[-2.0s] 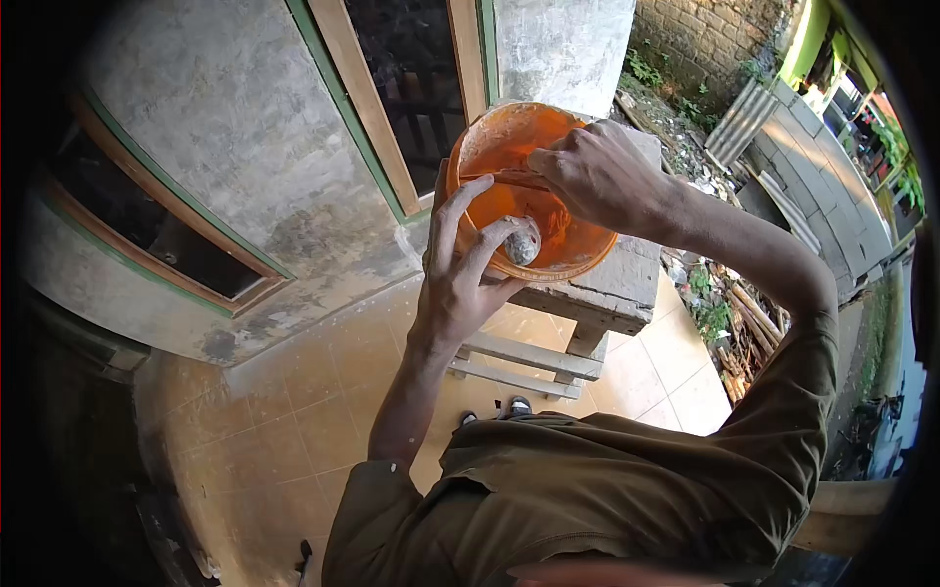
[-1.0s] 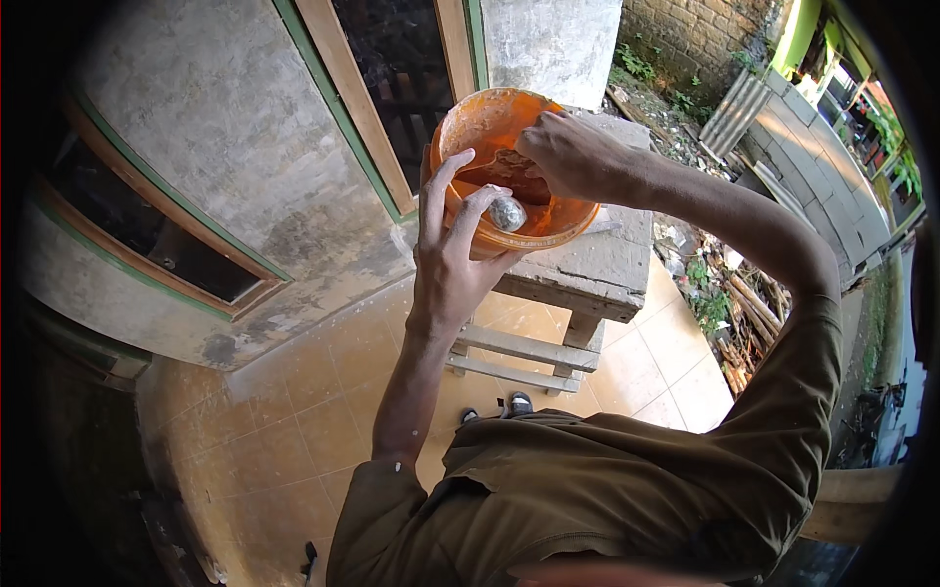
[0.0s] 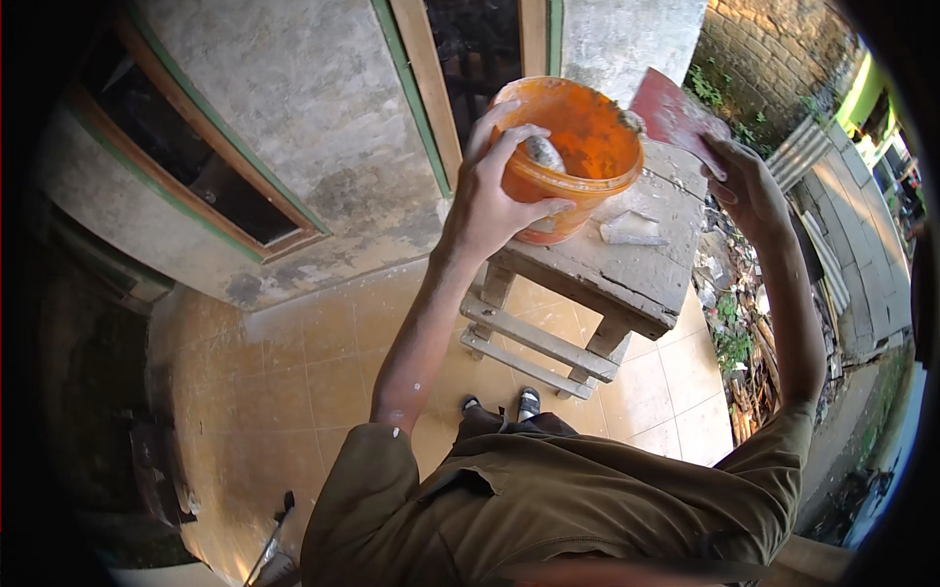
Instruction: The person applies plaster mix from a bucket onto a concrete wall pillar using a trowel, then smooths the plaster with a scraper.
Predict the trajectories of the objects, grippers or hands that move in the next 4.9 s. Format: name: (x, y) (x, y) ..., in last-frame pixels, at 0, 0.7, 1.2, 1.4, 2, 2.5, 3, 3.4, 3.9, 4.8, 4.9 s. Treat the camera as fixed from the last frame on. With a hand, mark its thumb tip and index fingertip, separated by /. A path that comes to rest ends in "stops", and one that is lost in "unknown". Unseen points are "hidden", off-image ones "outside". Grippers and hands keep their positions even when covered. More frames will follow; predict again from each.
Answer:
red plastic scraper: (679, 117) (681, 125) (350, 283) (301, 300) (255, 244) (217, 240) (179, 242) (145, 217) (113, 162) stops
left hand: (563, 205)/(543, 132) (401, 248)/(410, 230) (276, 381)/(278, 374) (266, 388)/(266, 383) (213, 321)/(222, 320) (194, 311)/(201, 311) (168, 323)/(173, 323) (154, 315)/(160, 314) (142, 287)/(145, 288) (125, 235)/(126, 234) (121, 230)/(122, 229)
right hand: (717, 139)/(699, 133) (715, 199)/(703, 168) (366, 300)/(363, 290) (316, 310)/(313, 303) (263, 252)/(262, 248) (225, 248)/(223, 246) (183, 254)/(185, 248) (150, 226)/(150, 225) (122, 169)/(117, 167) (113, 164)/(107, 164) (115, 160)/(108, 159)

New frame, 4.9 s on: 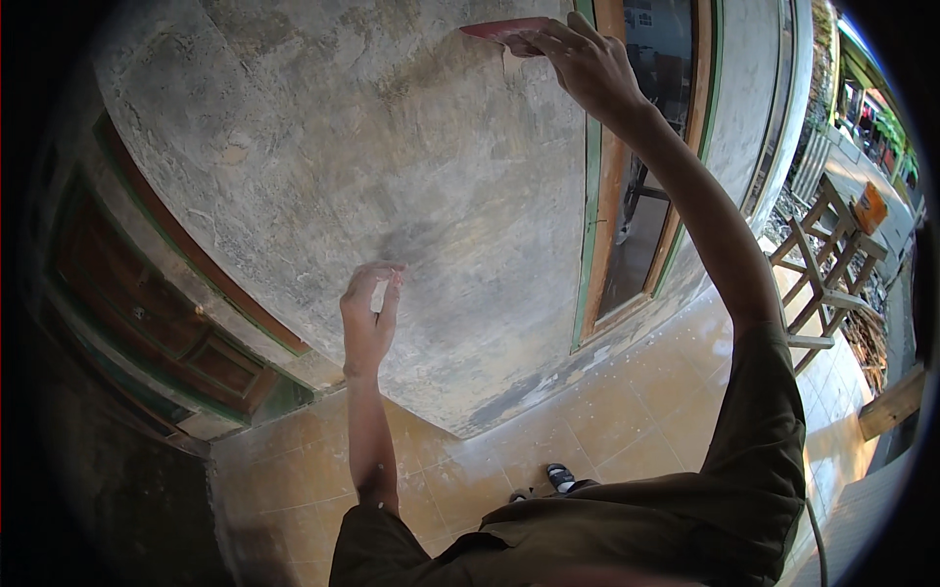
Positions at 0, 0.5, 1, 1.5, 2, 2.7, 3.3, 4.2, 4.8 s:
red plastic scraper: (508, 32) (545, 53) (526, 61) (377, 123) (452, 216) (394, 118) (373, 113) (404, 261) (406, 171)
left hand: (393, 279)/(396, 277) (363, 241)/(361, 240) (294, 248)/(302, 247) (257, 245)/(257, 244) (281, 239)/(273, 238) (287, 226)/(288, 206) (287, 230)/(288, 208) stops
right hand: (554, 48)/(532, 29) (558, 60)/(574, 61) (534, 66)/(547, 73) (395, 156)/(389, 138) (478, 237)/(454, 227) (413, 133)/(394, 126) (391, 85)/(374, 88) (430, 238)/(410, 235) (444, 194)/(408, 178)

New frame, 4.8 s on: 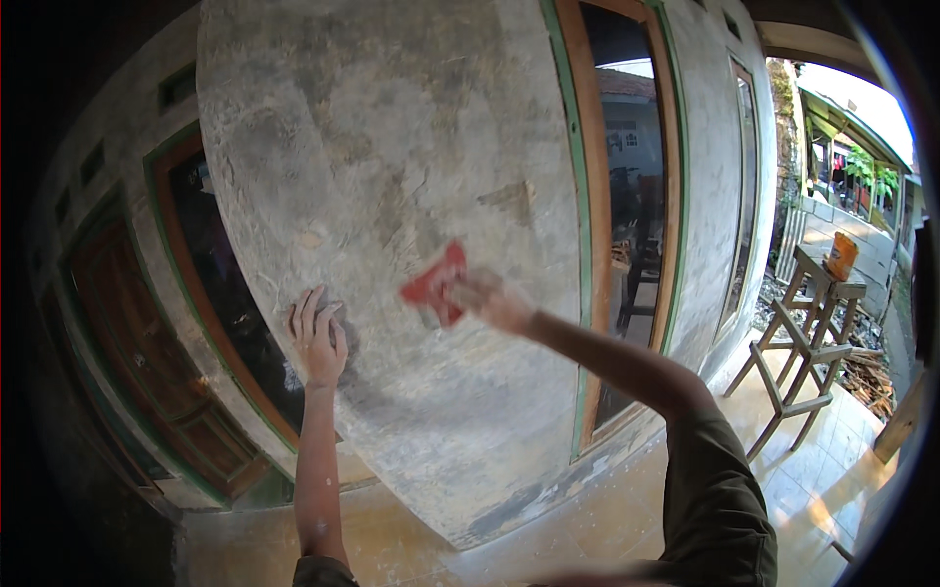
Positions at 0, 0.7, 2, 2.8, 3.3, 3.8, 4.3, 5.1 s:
red plastic scraper: (438, 285) (501, 168) (526, 280) (498, 213) (522, 321) (510, 145) (530, 305) (554, 276)
left hand: (331, 318)/(335, 305) (364, 289)/(352, 259) (361, 287)/(349, 258) (374, 286)/(360, 258) (373, 289)/(361, 262) stops
right hand: (466, 306)/(441, 290) (527, 168)/(516, 162) (548, 295)/(532, 286) (522, 229)/(504, 214) (545, 321)/(523, 318) (542, 132)/(529, 126) (556, 310)/(537, 303) (561, 289)/(560, 295)

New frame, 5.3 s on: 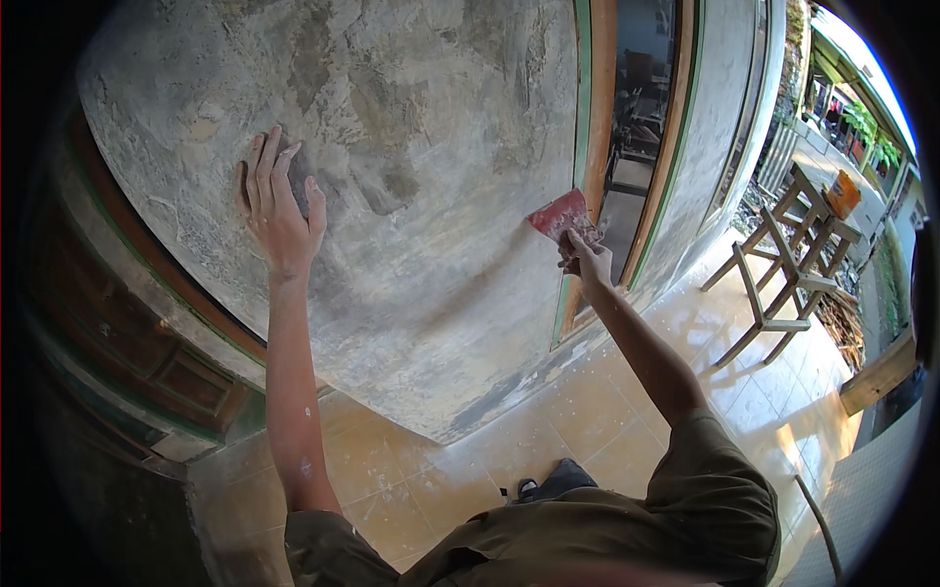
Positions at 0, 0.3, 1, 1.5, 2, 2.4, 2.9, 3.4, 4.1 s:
red plastic scraper: (562, 220) (593, 81) (545, 194) (484, 106) (520, 222) outside (503, 229) (482, 174) (512, 261)
right hand: (570, 230)/(566, 239) (619, 105)/(618, 95) (581, 201)/(559, 196) (506, 138)/(490, 111) (547, 213)/(534, 219) outside (519, 249)/(502, 237) (498, 153)/(488, 152) (540, 272)/(528, 258)

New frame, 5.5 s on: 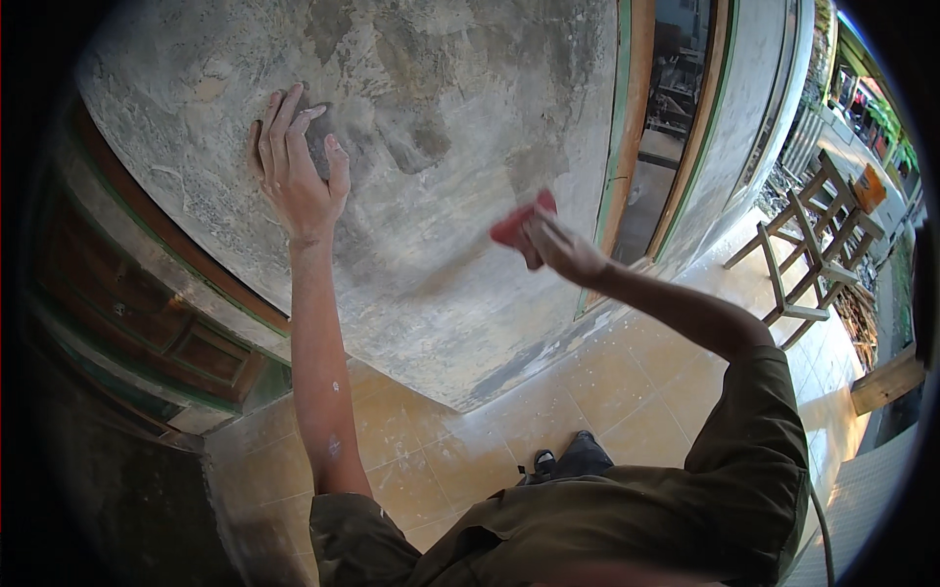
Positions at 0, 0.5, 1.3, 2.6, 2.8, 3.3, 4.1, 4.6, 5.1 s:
red plastic scraper: (524, 227) (463, 19) (495, 200) (513, 77) (499, 123) (504, 212) (559, 249) (440, 3) (511, 219)
left hand: (326, 131)/(318, 108) (327, 135)/(321, 113) (335, 156)/(312, 108) (297, 193)/(275, 151) stops
right hand: (532, 243)/(529, 233) (502, 38)/(476, 29) (514, 198)/(511, 192) (545, 112)/(531, 93) (523, 155)/(499, 124) (532, 198)/(519, 202) (572, 249)/(561, 241) (475, 5)/outside (538, 206)/(534, 208)

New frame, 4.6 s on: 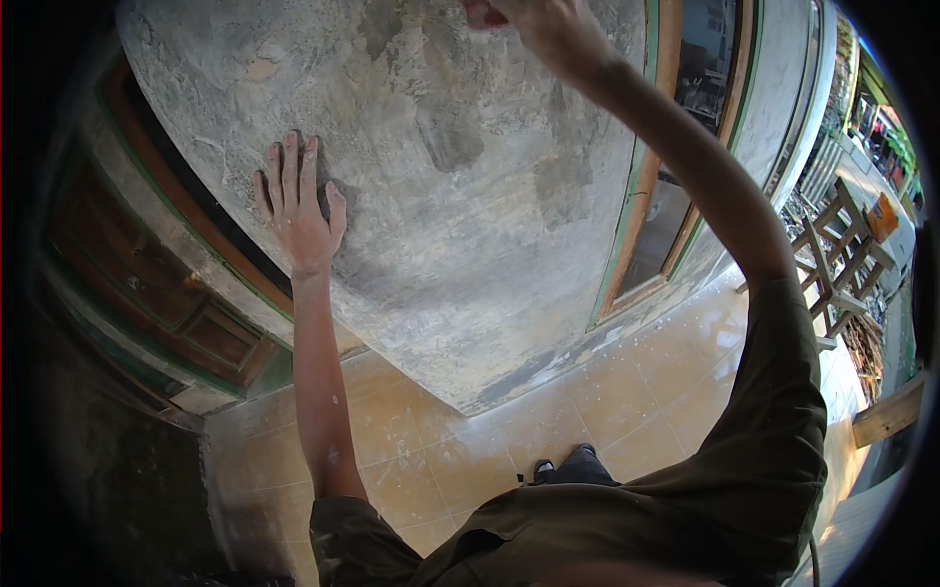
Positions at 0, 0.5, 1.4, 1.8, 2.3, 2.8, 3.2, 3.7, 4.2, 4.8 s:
red plastic scraper: (483, 12) (532, 223) (601, 221) (580, 19) (540, 234) (446, 131) (425, 175) outside (415, 174) (482, 272)
right hand: (515, 17)/outside (560, 213)/(555, 214) (619, 220)/(609, 213) (613, 50)/(595, 24) (561, 234)/(546, 218) (477, 162)/(442, 137) (456, 157)/(431, 152) (384, 6)/outside (432, 162)/(404, 183) (500, 281)/(482, 271)

